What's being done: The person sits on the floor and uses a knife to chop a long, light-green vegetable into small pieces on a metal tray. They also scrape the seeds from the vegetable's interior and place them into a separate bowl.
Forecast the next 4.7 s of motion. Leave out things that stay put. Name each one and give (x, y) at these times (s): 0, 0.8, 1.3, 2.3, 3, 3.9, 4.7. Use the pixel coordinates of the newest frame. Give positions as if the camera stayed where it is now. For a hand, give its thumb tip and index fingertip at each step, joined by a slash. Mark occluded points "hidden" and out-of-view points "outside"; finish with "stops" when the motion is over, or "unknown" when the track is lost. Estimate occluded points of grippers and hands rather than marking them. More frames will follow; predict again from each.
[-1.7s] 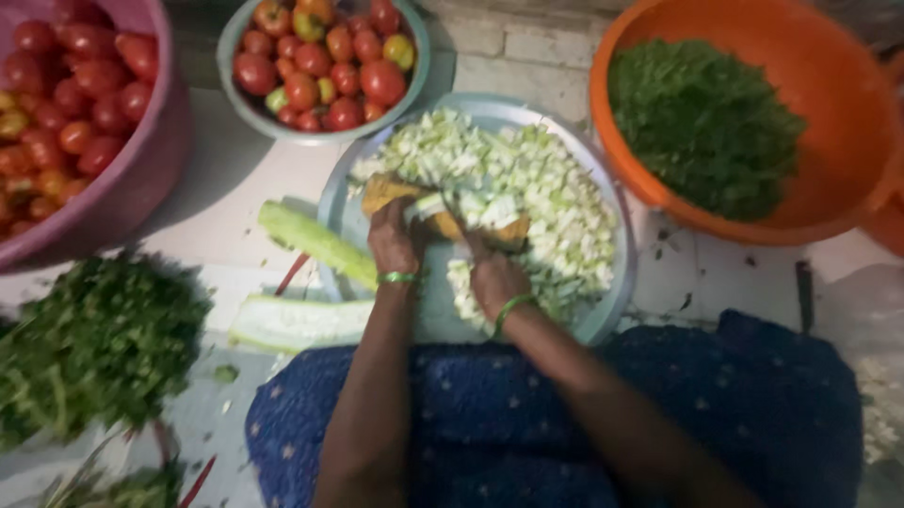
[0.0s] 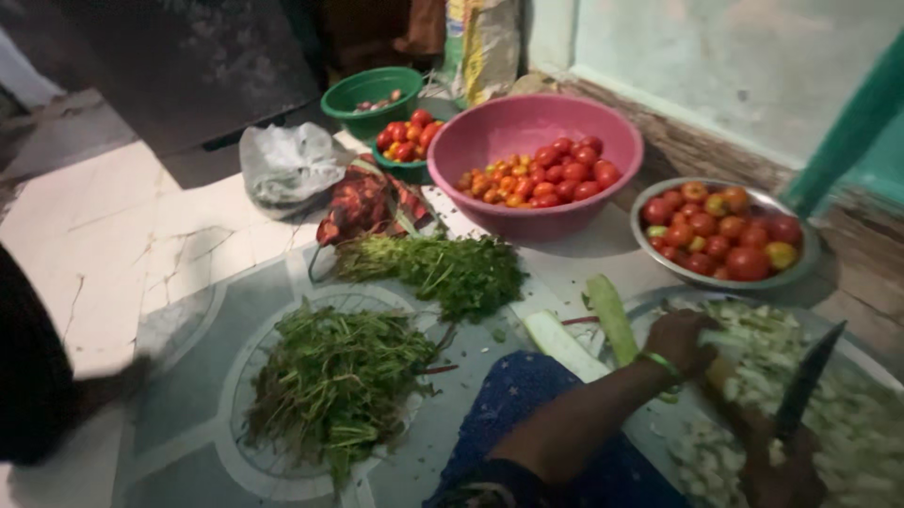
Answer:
knife with wooden handle: hidden (806, 402) (790, 399) (811, 400) (806, 404) outside (813, 419)
left hand: (710, 353)/(715, 331) (756, 386)/(755, 366) (762, 387)/(754, 372) (762, 382)/(764, 371) (769, 382)/(772, 360) (764, 386)/(772, 367) (764, 378)/(756, 365)

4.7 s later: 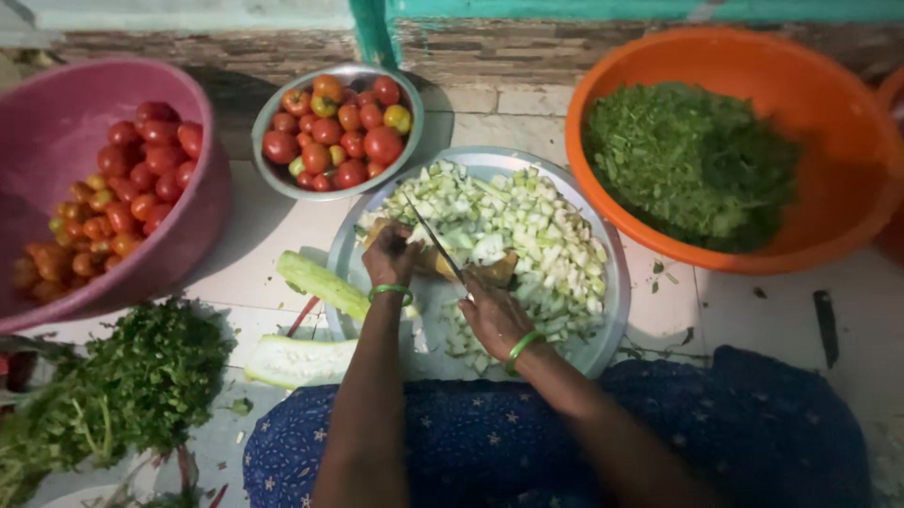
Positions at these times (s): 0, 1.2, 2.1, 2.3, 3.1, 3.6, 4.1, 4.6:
knife with wooden handle: (446, 257) (436, 260) (447, 260) (520, 239) (540, 244) (482, 272) (469, 274) (472, 279)
small pale gourd chunk: hidden hidden hidden hidden hidden (421, 246) (442, 253) (439, 254)
left hand: (417, 242)/(406, 237) (415, 247)/(410, 239) (413, 250)/(410, 234) (429, 259)/(412, 226) (465, 226)/(465, 222) (404, 250)/(394, 244) (440, 261)/(425, 244) (448, 259)/(431, 245)
right hand: (460, 303)/(464, 273) (455, 303)/(459, 279) (455, 288)/(466, 275) (520, 280)/(528, 267) (538, 277)/(545, 269) (492, 315)/(504, 293) (487, 318)/(495, 292) (479, 317)/(486, 299)

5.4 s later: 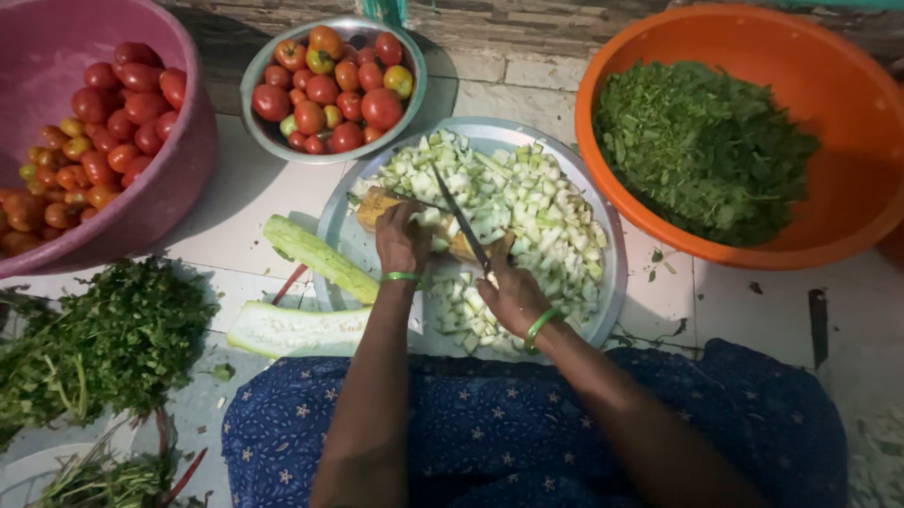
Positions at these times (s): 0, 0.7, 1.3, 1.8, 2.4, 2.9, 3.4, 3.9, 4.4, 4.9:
knife with wooden handle: (470, 237) (456, 242) (458, 249) (469, 268) (517, 220) (540, 199) (533, 198) (529, 202) (525, 208) (592, 175)
left hand: (424, 228)/(421, 208) (432, 230)/(417, 217) (422, 224)/(414, 213) (431, 224)/(420, 205) (435, 208)/(440, 181) (470, 214)/(460, 200) (441, 216)/(441, 199) (451, 228)/(446, 200) (487, 182)/(491, 177) (460, 187)/(441, 166)
right hand: (478, 282)/(497, 249) (471, 289)/(484, 275) (481, 293)/(483, 283) (473, 297)/(471, 293) (511, 250)/(512, 251) (531, 228)/(532, 226) (528, 236)/(525, 228) (534, 237)/(517, 206) (536, 247)/(519, 231) (575, 208)/(577, 201)

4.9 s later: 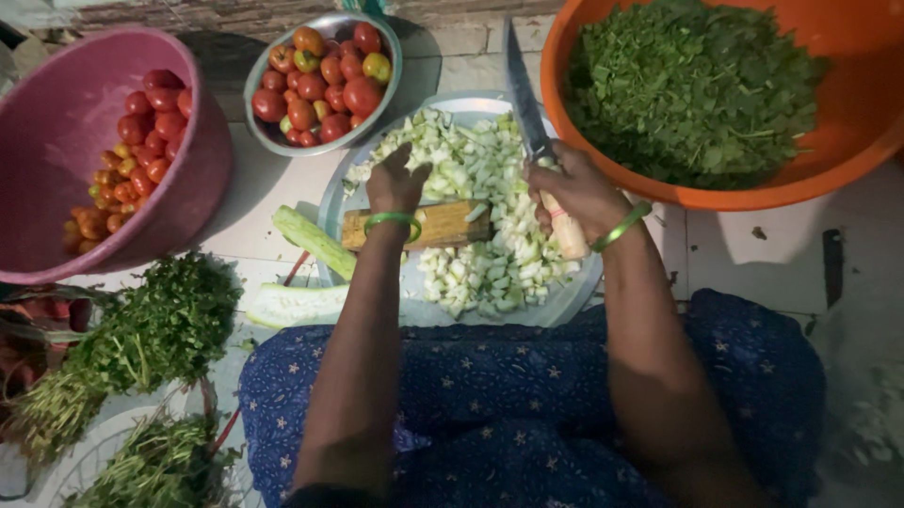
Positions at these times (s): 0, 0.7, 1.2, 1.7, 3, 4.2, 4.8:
knife with wooden handle: (535, 137) (551, 126) (556, 128) (554, 139) (472, 187) (410, 187) (385, 179)
long light-green gourd piece: (316, 243) (316, 243) (316, 243) (303, 253) (181, 247) (312, 176) (312, 170)
left hand: (430, 170)/(412, 153) (469, 320)/(457, 277) (451, 247)/(442, 227) (344, 246)/(337, 222) (211, 239)/(153, 232) (329, 163)/(300, 147) (344, 165)/(321, 151)
right hand: (522, 172)/(527, 165) (532, 156)/(536, 152) (535, 157)/(542, 151) (535, 167)/(542, 160) (469, 219)/(478, 214) (406, 244)/(419, 224) (399, 231)/(412, 214)

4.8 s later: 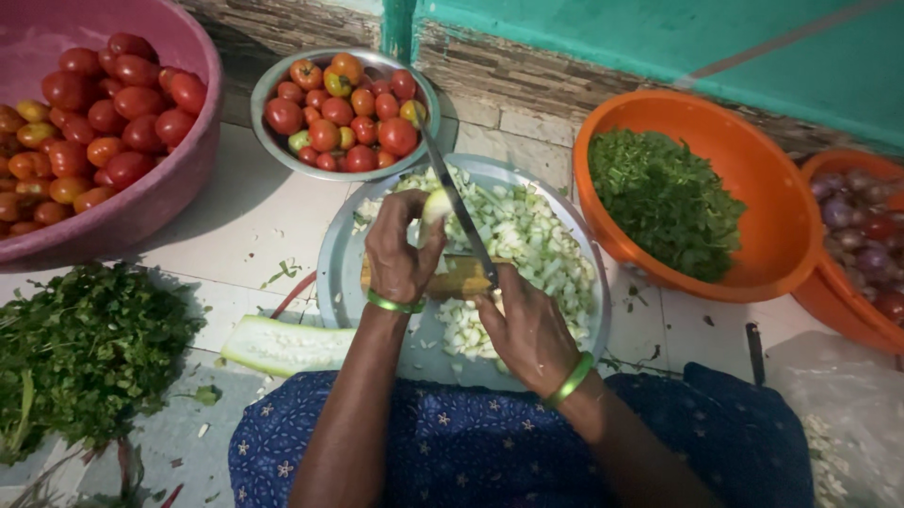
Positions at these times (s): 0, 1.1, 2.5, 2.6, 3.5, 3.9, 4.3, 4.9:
knife with wooden handle: (475, 240) (485, 238) (470, 225) (458, 209) (503, 221) (599, 257) (578, 282) (571, 286)
long light-green gourd piece: (436, 220) (456, 216) (470, 239) (470, 234) (440, 239) (449, 273) (445, 264) (461, 217)
left hand: (439, 217)/(425, 198) (439, 225)/(433, 214) (444, 245)/(442, 237) (449, 245)/(444, 240) (398, 247)/(358, 197) (424, 265)/(441, 227) (442, 261)/(450, 248) (418, 261)/(407, 227)
right hand: (480, 295)/(494, 280) (493, 294)/(505, 275) (481, 291)/(491, 258) (469, 283)/(483, 251) (499, 279)/(504, 250) (588, 306)/(589, 270) (575, 324)/(574, 314) (563, 328)/(564, 316)

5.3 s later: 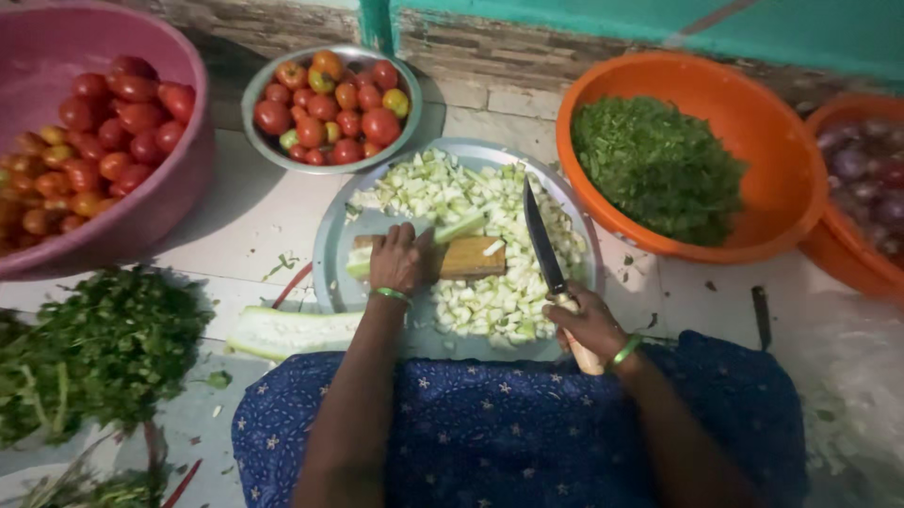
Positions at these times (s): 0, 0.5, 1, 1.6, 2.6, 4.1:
knife with wooden handle: (551, 271) (562, 266) (558, 268) (548, 268) (411, 232) (380, 235)
long light-green gourd piece: (429, 240) (441, 235) (430, 234) (407, 226) (387, 228) (377, 254)
left hand: (422, 247)/(430, 222) (412, 273)/(394, 237) (382, 263)/(383, 240) (369, 238)/(333, 220) (383, 229)/(371, 211) (374, 239)/(353, 229)
right hand: (544, 309)/(548, 297) (552, 305)/(555, 293) (558, 307)/(558, 293) (548, 311)/(550, 289) (428, 289)/(437, 261) (408, 294)/(417, 269)

